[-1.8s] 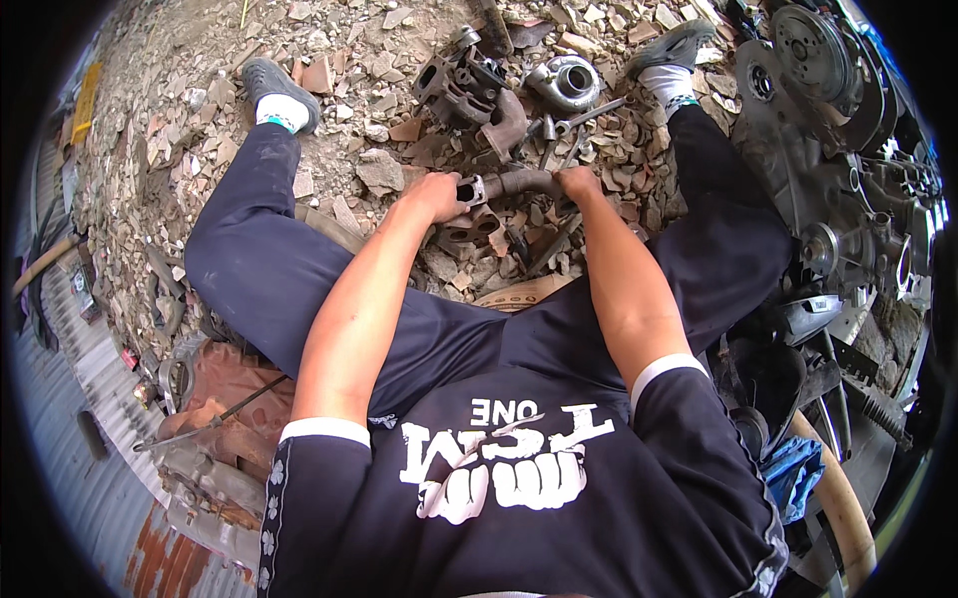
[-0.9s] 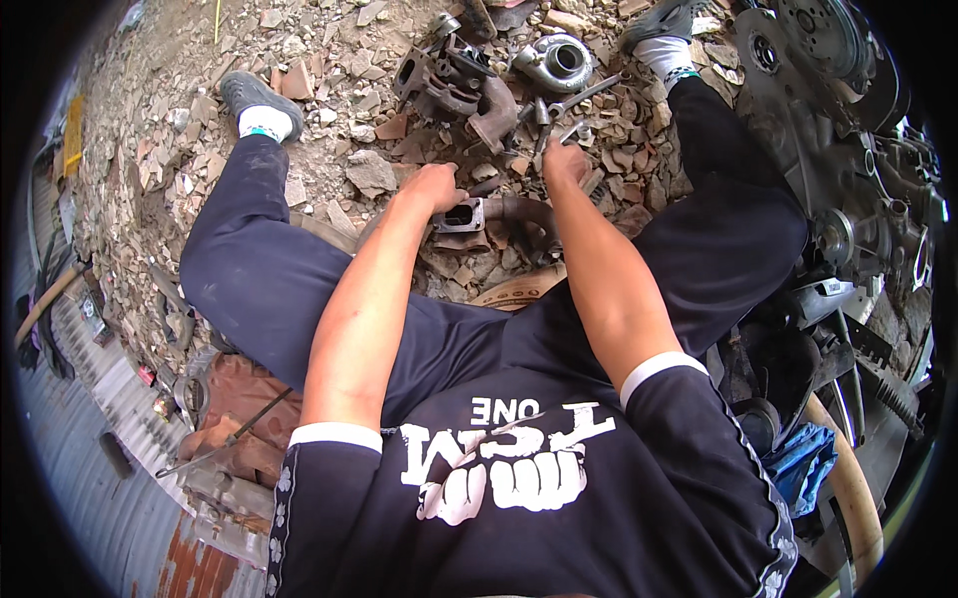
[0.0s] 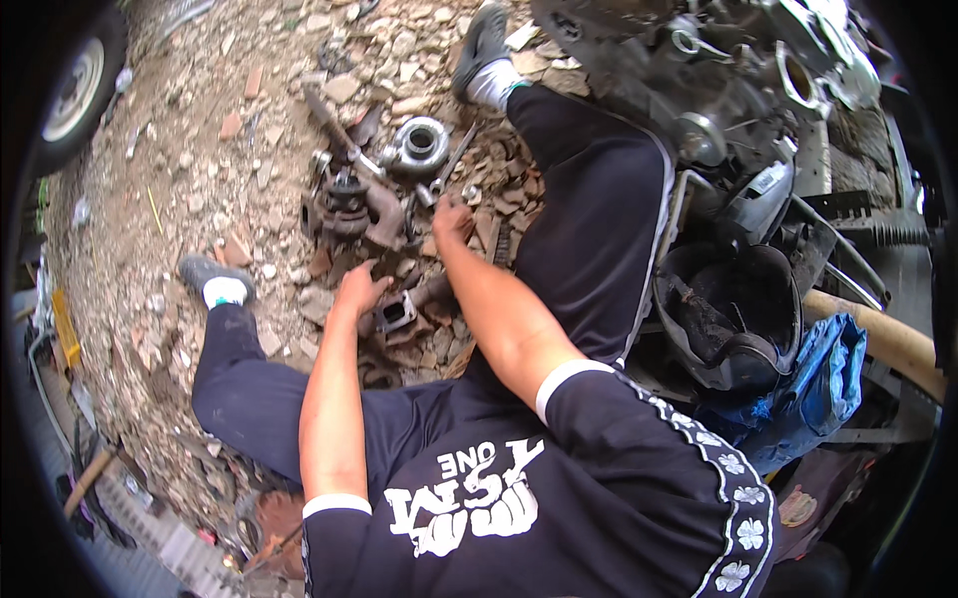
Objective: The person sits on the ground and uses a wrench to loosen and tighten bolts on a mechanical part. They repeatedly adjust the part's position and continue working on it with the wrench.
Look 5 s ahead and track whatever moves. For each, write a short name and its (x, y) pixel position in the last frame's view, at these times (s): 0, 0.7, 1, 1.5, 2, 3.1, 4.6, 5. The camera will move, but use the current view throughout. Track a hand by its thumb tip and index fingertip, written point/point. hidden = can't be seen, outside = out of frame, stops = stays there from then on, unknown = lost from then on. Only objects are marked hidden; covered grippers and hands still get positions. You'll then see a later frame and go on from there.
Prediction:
silver combination wrench: (454, 194) hidden hidden hidden hidden (356, 260) hidden hidden
left hand: (391, 282)/(373, 259) (355, 236)/(342, 222) (312, 238)/(306, 233) (243, 332)/(234, 322) (251, 332)/(242, 313) (263, 395)/(246, 365) (265, 226)/(269, 241) (305, 323)/(315, 333)
right hand: (442, 194)/(447, 208) (407, 202)/(414, 206) (375, 201)/(396, 212) (319, 194)/(325, 187) (277, 142)/(278, 136) (379, 243)/(355, 210) (342, 202)/(350, 186) (352, 205)/(370, 206)

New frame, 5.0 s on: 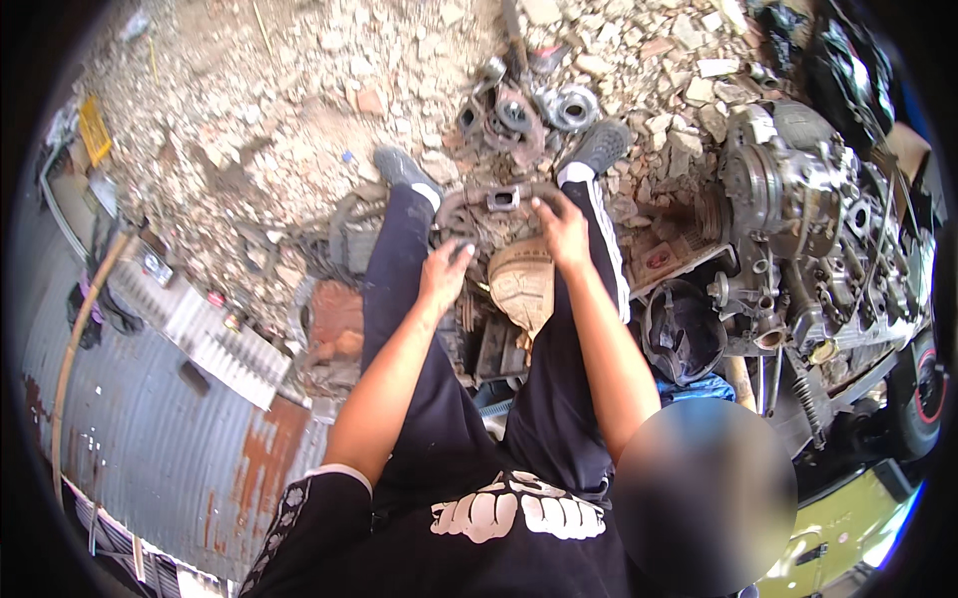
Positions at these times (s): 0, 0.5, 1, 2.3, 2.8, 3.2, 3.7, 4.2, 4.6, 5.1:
silver combination wrench: hidden (629, 218) hidden (358, 234) (373, 142) (390, 73) (415, 4) outside (397, 72) (418, 164)
left hand: (472, 247)/(469, 244) (524, 292)/(528, 280) (446, 155)/(453, 149) (337, 71)/(351, 65) outside outside outside outside (374, 69)/(379, 57) (448, 147)/(446, 124)
right hand: (536, 201)/(541, 192) (632, 220)/(622, 209) (688, 228)/(655, 221) (380, 240)/(381, 220) (345, 159)/(347, 143) (366, 39)/(365, 40) outside outside (373, 83)/(407, 68) (426, 166)/(412, 157)

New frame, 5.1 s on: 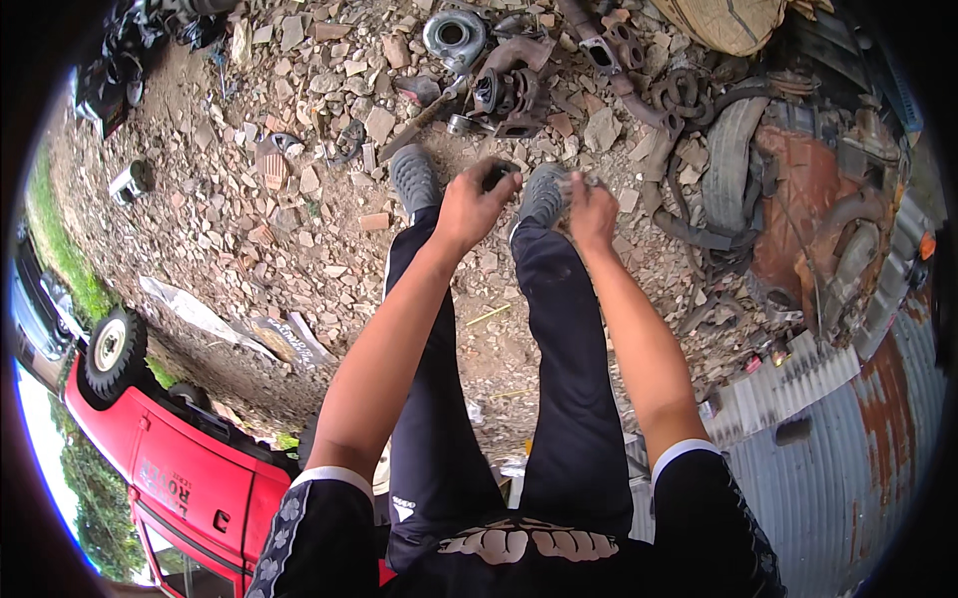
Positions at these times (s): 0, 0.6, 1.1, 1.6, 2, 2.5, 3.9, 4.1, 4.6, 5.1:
silver combination wrench: (576, 179) (607, 91) (527, 36) (548, 88) (546, 102) (566, 105) (645, 432) (807, 503) (867, 534) hidden
wooden-handled wire brush: (419, 123) (419, 123) (432, 116) (378, 114) (389, 119) (386, 122) (392, 113) stops
left hand: (520, 178)/(506, 177) (471, 145)/(460, 108) (430, 143)/(447, 128) (411, 135)/(412, 134) (463, 120)/(463, 100) (446, 136)/(454, 119) (592, 504)/(585, 462) (580, 557)/(558, 525) outside outside/(751, 546)
right hand: (575, 173)/(573, 184) (596, 89)/(586, 95) (518, 42)/(520, 33) (543, 93)/(540, 82) (549, 110)/(545, 91) (567, 112)/(564, 91) (634, 456)/(606, 438) (750, 544)/(732, 514) (863, 531)/(848, 533) unknown

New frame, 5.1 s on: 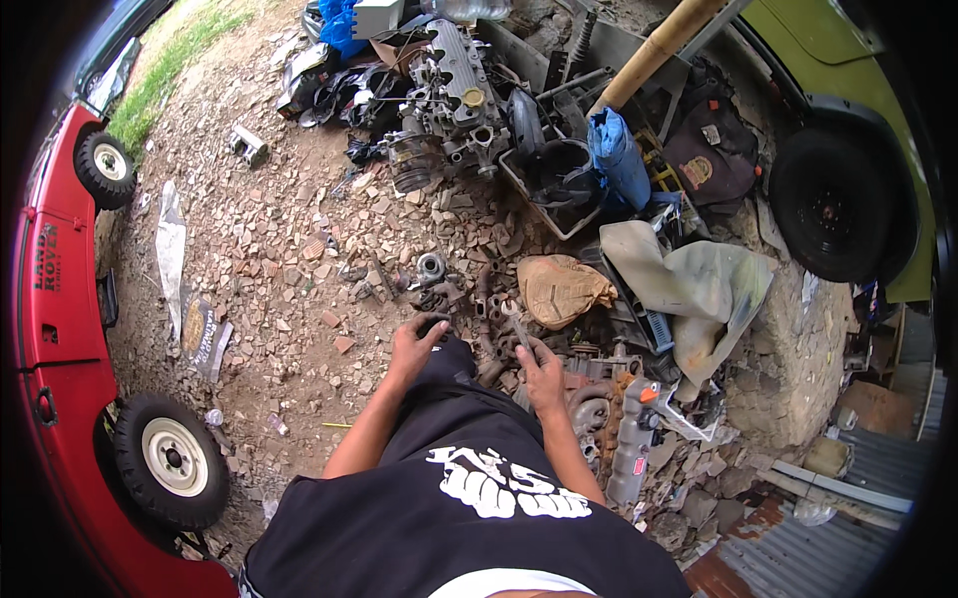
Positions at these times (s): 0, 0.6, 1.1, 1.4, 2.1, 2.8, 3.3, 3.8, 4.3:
silver combination wrench: (519, 332) (466, 277) (439, 238) (467, 220) (437, 252) (439, 282) (449, 268) (438, 294) (437, 300)
left hand: (446, 323)/(447, 319) (444, 272)/(444, 272) (421, 354)/(418, 359) (466, 321)/(461, 326) (449, 309)/(445, 317) (466, 324)/(456, 335) (463, 306)/(455, 316) (455, 325)/(450, 331) (458, 312)/(455, 313)
right hand: (520, 348)/(516, 343) (476, 287)/(479, 277) (450, 234)/(457, 234) (476, 222)/(484, 226) (442, 246)/(444, 245) (448, 271)/(439, 272) (457, 266)/(446, 265) (444, 290)/(437, 291) (441, 294)/(434, 297)

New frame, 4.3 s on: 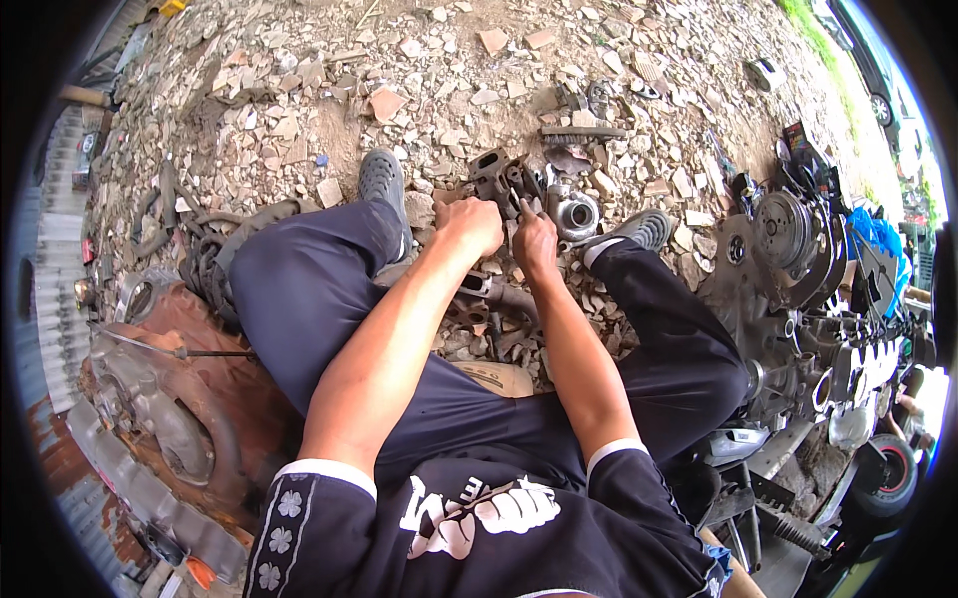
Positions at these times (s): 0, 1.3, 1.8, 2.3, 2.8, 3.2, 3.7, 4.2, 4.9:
silver combination wrench: (518, 205) (518, 207) (531, 204) (527, 183) (534, 230) (531, 206) (527, 205) (522, 204) (537, 222)
left hand: (488, 230)/(484, 225) (474, 233)/(464, 225) (487, 218)/(484, 217) (480, 207)/(475, 208) (474, 212)/(455, 208) (486, 215)/(471, 208) (491, 214)/(471, 210) (484, 214)/(469, 212) (486, 219)/(471, 219)
right hand: (526, 216)/(523, 202) (532, 228)/(527, 201) (535, 215)/(530, 200) (532, 200)/(538, 201) (539, 246)/(539, 231) (537, 220)/(536, 200) (525, 206)/(534, 208) (527, 216)/(528, 215) (543, 242)/(542, 221)

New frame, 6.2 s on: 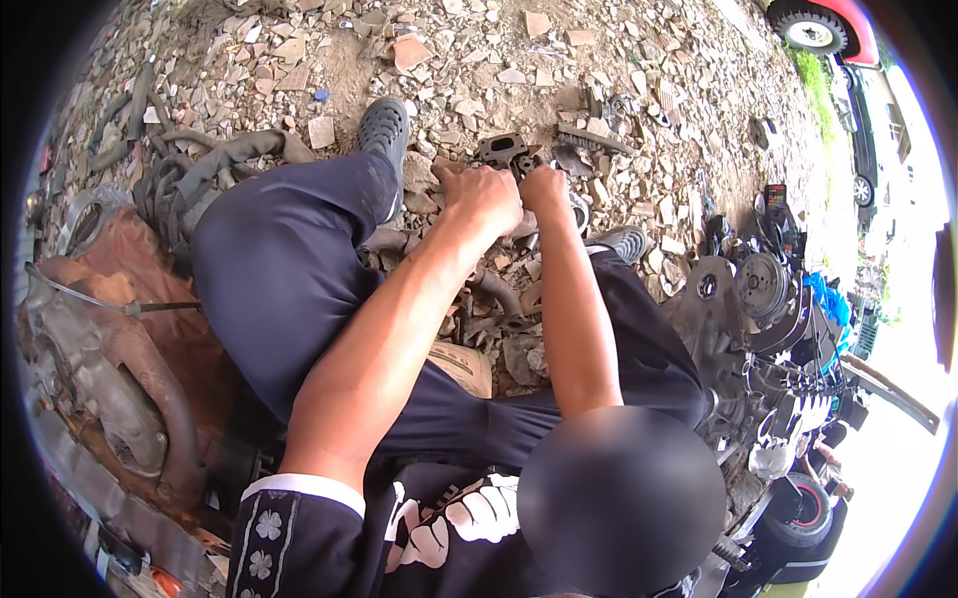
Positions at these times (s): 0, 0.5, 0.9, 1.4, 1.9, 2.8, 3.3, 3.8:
silver combination wrench: hidden (533, 212) (537, 208) (550, 181) (548, 179) (541, 186) (537, 195) (533, 203)
right hand: (529, 186)/(535, 187) (525, 242)/(532, 215) (526, 209)/(542, 213) (529, 183)/(552, 187) (519, 180)/(552, 190) (548, 203)/(543, 196) (525, 176)/(530, 178) (532, 227)/(534, 204)

